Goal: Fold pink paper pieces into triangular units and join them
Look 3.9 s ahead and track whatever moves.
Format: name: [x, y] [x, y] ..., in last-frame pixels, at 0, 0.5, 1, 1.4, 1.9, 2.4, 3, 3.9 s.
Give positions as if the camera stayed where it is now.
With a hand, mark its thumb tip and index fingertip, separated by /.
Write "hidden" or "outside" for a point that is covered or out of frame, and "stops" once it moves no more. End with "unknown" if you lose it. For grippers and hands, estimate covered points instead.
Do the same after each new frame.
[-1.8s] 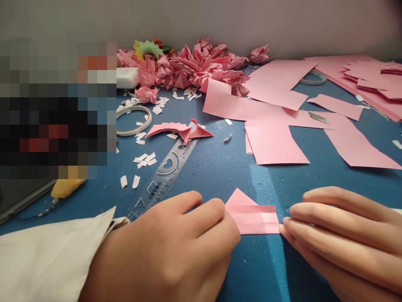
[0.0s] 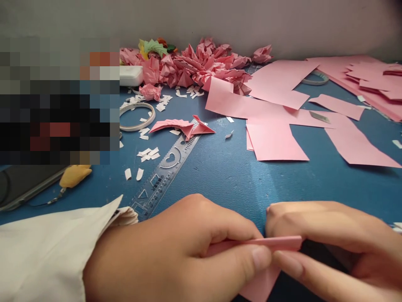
pink folded paper triangle unit: [264, 262] [271, 225] [268, 234] [261, 231] [259, 219] [263, 216] [247, 207] [239, 187]
left hand: [265, 252]/outside [255, 244]/[265, 300] [273, 267]/[246, 277] [231, 224]/[221, 267] [232, 205]/[207, 253] [270, 217]/[245, 231] [228, 192]/[231, 202] [225, 191]/[221, 201]
right hand: [265, 249]/[278, 262] [288, 212]/[303, 238] [280, 233]/[282, 219] [283, 229]/[280, 225] [290, 216]/[284, 221] unknown

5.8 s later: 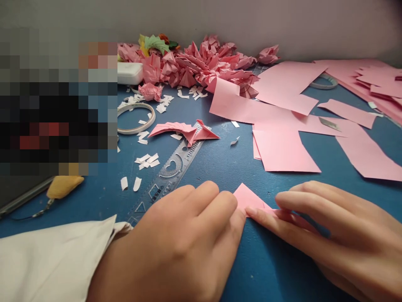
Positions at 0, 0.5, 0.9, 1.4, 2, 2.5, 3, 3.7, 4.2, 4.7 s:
pink folded paper triangle unit: [250, 201] [251, 200] [291, 230] [287, 243] [277, 234] [285, 284] [288, 287] [219, 179] [224, 185] [206, 156]
pink paper square: [286, 151] [286, 151] [286, 151] [286, 151] [286, 151] [286, 151] [286, 151] [283, 142] [258, 183] [256, 228]
left hand: [228, 217]/[230, 229] [221, 221]/[213, 258] [250, 235]/[260, 256] [285, 252]/outside [281, 244]/[284, 282] [259, 282]/outside [256, 268]/outside [220, 160]/[196, 174] [229, 202]/[235, 201] [218, 219]/[240, 187]
right hand: [285, 234]/[250, 218] [275, 230]/[258, 207] [307, 229]/[302, 244] [295, 244]/[274, 246] [288, 250]/[275, 254] [290, 297]/outside [299, 294]/outside [345, 169]/[298, 165] [318, 223]/[284, 205] [300, 227]/[270, 217]

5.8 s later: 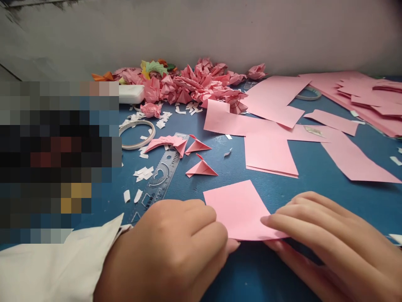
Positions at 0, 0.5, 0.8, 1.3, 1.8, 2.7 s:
pink paper square: [242, 213] [252, 234] [249, 243] [254, 240] [243, 230] [241, 229]
left hand: [233, 226]/[214, 253] [224, 215]/[217, 255] [217, 234]/[198, 280] [241, 259]/[240, 268] [230, 251]/[231, 249] [216, 264]/[232, 243]

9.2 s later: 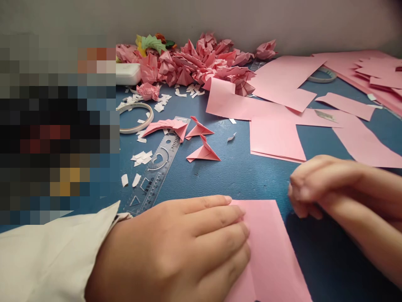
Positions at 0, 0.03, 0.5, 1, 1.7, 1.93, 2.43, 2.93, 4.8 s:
pink paper square: [254, 252] [255, 250] [253, 248] [261, 231] [246, 225] [246, 225] [243, 225] [244, 226] [273, 268]
left hand: [267, 269]/[259, 231] [264, 263]/[258, 230] [241, 244]/[244, 233] [245, 227]/[247, 241] [237, 256]/[239, 249] [240, 264]/[232, 253] [240, 268]/[229, 263] [228, 267]/[232, 249] [249, 256]/[237, 252]
right hand: [278, 236]/[268, 219] [277, 240]/[266, 227] [308, 259]/[269, 256] [271, 219]/[272, 226] [273, 237]/[274, 253] [275, 236]/[264, 241] [272, 281]/[243, 251] [280, 278]/[245, 242] [297, 223]/[270, 204]

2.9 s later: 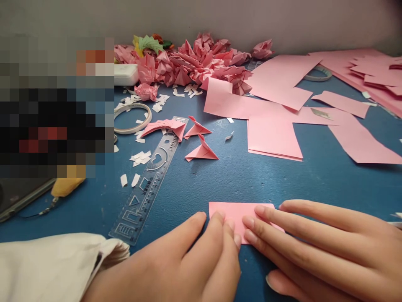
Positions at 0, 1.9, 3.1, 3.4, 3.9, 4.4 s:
pink paper square: [242, 222] [268, 261] [254, 242] stops
left hand: [226, 262]/[231, 246] [244, 250]/[234, 248] [271, 296]/[250, 243] [260, 281]/[254, 247] [251, 265]/[249, 249] [263, 269]/[236, 251]
right hand: [276, 272]/[243, 238] [292, 218]/[266, 200] [297, 230]/[256, 224] [295, 228]/[254, 226] [279, 225]/[256, 224] [281, 228]/[284, 250]

